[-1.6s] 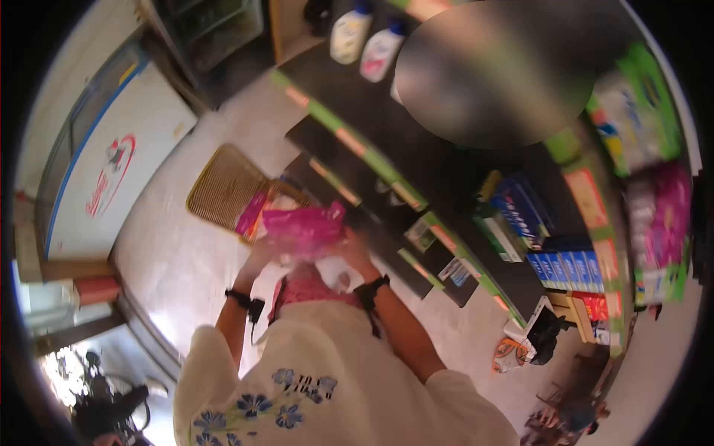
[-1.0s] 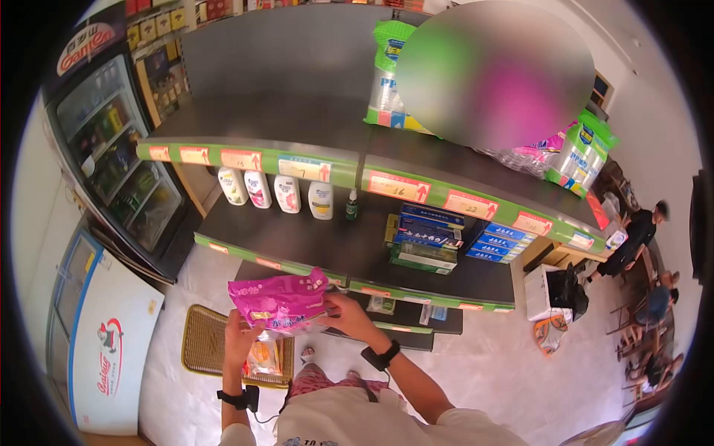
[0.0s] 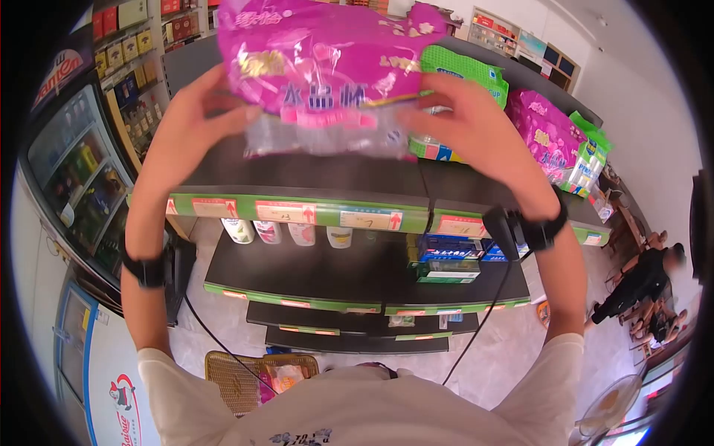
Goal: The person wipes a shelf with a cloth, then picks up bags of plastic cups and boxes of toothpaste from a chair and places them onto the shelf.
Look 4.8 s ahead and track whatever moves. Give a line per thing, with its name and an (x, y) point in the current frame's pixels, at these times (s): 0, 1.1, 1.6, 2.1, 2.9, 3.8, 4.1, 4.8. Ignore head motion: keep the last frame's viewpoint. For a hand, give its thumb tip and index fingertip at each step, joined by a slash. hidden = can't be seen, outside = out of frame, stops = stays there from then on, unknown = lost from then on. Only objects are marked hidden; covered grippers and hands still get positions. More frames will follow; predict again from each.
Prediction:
left hand: (254, 112)/(256, 74) (297, 110)/(289, 102) (222, 212)/(221, 175) (285, 409)/(289, 406) (347, 444)/(350, 443) (263, 407)/(258, 406) (260, 411)/(257, 411) (252, 416)/(248, 413)
right hand: (407, 121)/(409, 99) (358, 110)/(359, 108) (395, 335)/(364, 293) (402, 375)/(399, 371) (360, 368)/(360, 368) (265, 378)/(255, 372) (262, 380)/(260, 376) (269, 376)/(268, 373)

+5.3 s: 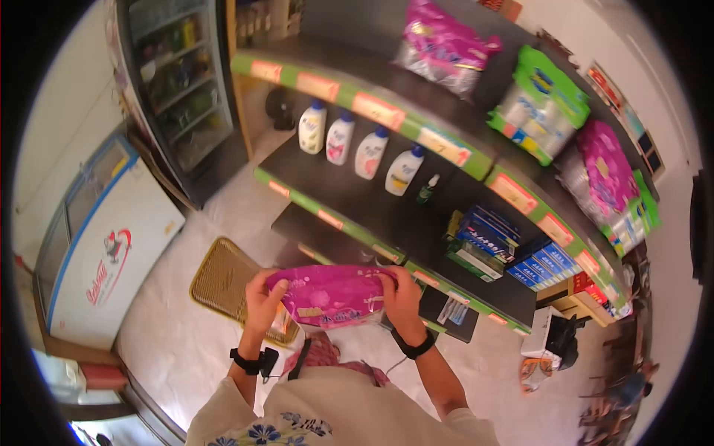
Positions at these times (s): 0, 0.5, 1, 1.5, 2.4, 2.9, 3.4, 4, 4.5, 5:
magenta bag of plastic cups: (331, 294) (403, 243) (453, 42) (445, 51) (448, 58) stops
left hand: (286, 283)/(284, 273) (359, 268)/(353, 228) (407, 9)/(404, 2) (411, 49)/(416, 25) (378, 50)/(376, 19) (283, 340)/(281, 339) (270, 403)/(270, 405) (260, 395)/(258, 392) (233, 366)/(234, 366) (235, 339)/(240, 340)
right hand: (381, 275)/(386, 270) (482, 268)/(508, 229) (501, 94)/(525, 69) (472, 73)/(491, 69) (479, 90)/(506, 73) (371, 341)/(371, 332) (355, 354)/(353, 347) (368, 374)/(368, 377) (340, 367)/(337, 370) (302, 309)/(306, 312)

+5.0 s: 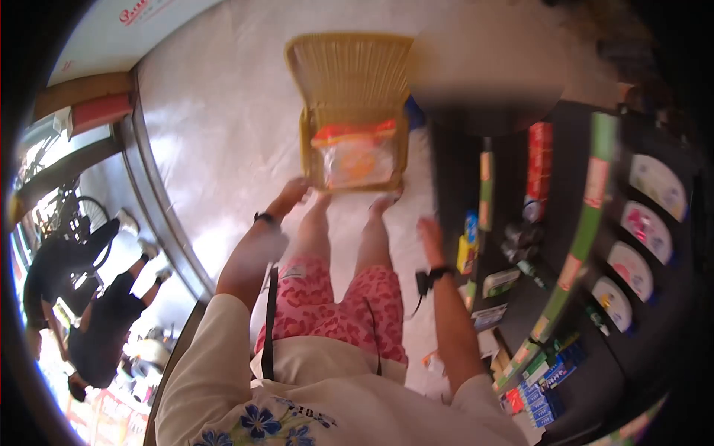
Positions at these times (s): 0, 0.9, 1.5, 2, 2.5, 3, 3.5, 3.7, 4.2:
clear tableware bag with red top: (356, 154) (355, 157) (381, 178) (534, 287) hidden hidden hidden hidden hidden
left hand: (311, 183)/(313, 182) (341, 163)/(335, 154) (353, 202)/(360, 192) (455, 300)/(499, 256) unknown
right hand: (420, 222)/(418, 221) (370, 169)/(375, 161) (414, 222)/(425, 211) (516, 354)/(528, 343) unknown

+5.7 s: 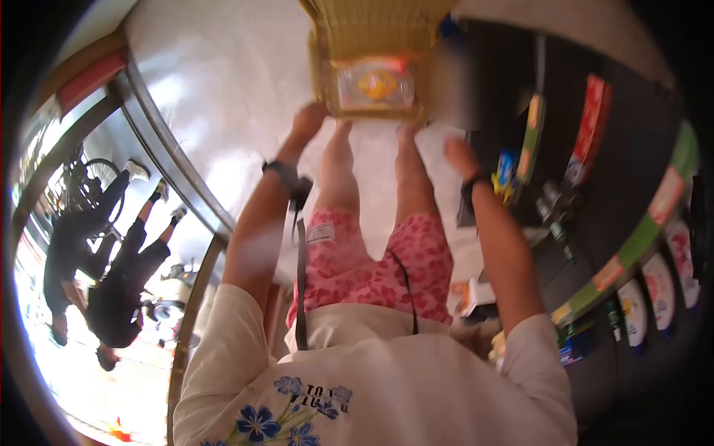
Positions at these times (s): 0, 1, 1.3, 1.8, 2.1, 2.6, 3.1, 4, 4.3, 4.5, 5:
clear tableware bag with orange top: (376, 85) (381, 105) (417, 127) (508, 279) (567, 443) hidden hidden hidden hidden hidden hidden
left hand: (330, 113)/(327, 110) (343, 124)/(341, 111) (354, 142)/(354, 121) (390, 322)/(423, 302) outside unknown
right hand: (445, 147)/(445, 147) (407, 134)/(411, 116) (449, 192)/(462, 162) (490, 329)/(529, 300) (513, 435)/(551, 435) unknown

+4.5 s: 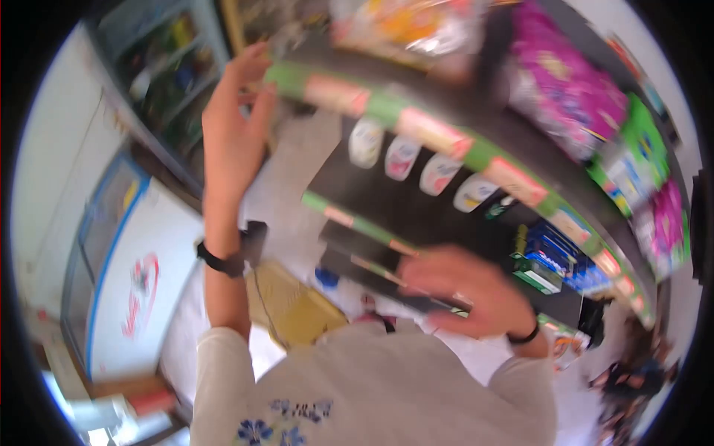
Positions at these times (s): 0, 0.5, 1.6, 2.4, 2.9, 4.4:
blue cloth: (327, 277) (327, 277) (335, 284) (311, 326) (311, 315) (311, 315)
left hand: (270, 85)/(263, 47) (340, 373)/(330, 366) (328, 346)/(320, 343) (304, 336)/(297, 325) (317, 365)/(315, 366) (589, 270)/(587, 259)
right hand: (429, 319)/(407, 282) (374, 313)/(373, 310) (335, 294)/(338, 288) (323, 359)/(307, 342) (410, 367)/(413, 354) (614, 294)/(620, 287)

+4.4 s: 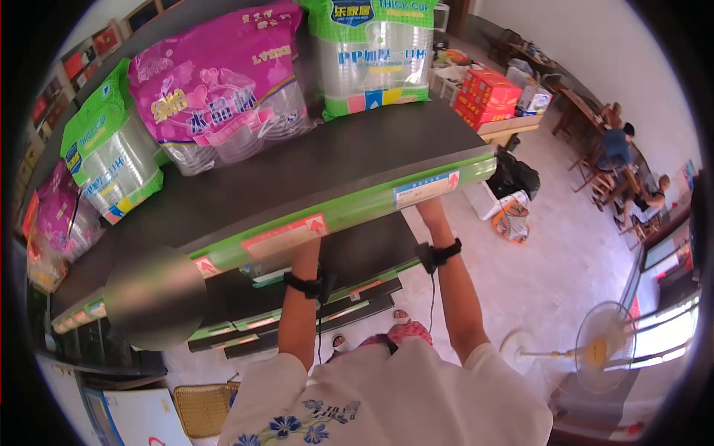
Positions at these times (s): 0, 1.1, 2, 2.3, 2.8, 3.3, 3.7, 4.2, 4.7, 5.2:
blue cloth: (233, 397) (233, 397) (233, 397) (233, 397) (233, 397) (238, 404) (248, 371) stops
pack of blue toothpaste boxes: hidden (415, 217) (299, 424) (278, 436) (259, 426) (266, 425) (264, 416) (253, 412) stops
left hand: (324, 206)/(314, 197) (415, 233)/(367, 221) (275, 431)/(279, 428) (264, 443)/(269, 439) (256, 436)/(264, 434) (257, 437)/(266, 430) (254, 423)/(259, 422) (252, 424)/(260, 423) (248, 422)/(252, 421) (252, 421)/(253, 422)
right hand: (406, 181)/(409, 164) (445, 216)/(442, 202) (288, 402)/(291, 398) (257, 419)/(260, 417) (241, 410)/(252, 409) (242, 399)/(235, 397) (251, 369)/(250, 362) (246, 399)/(248, 397) stops

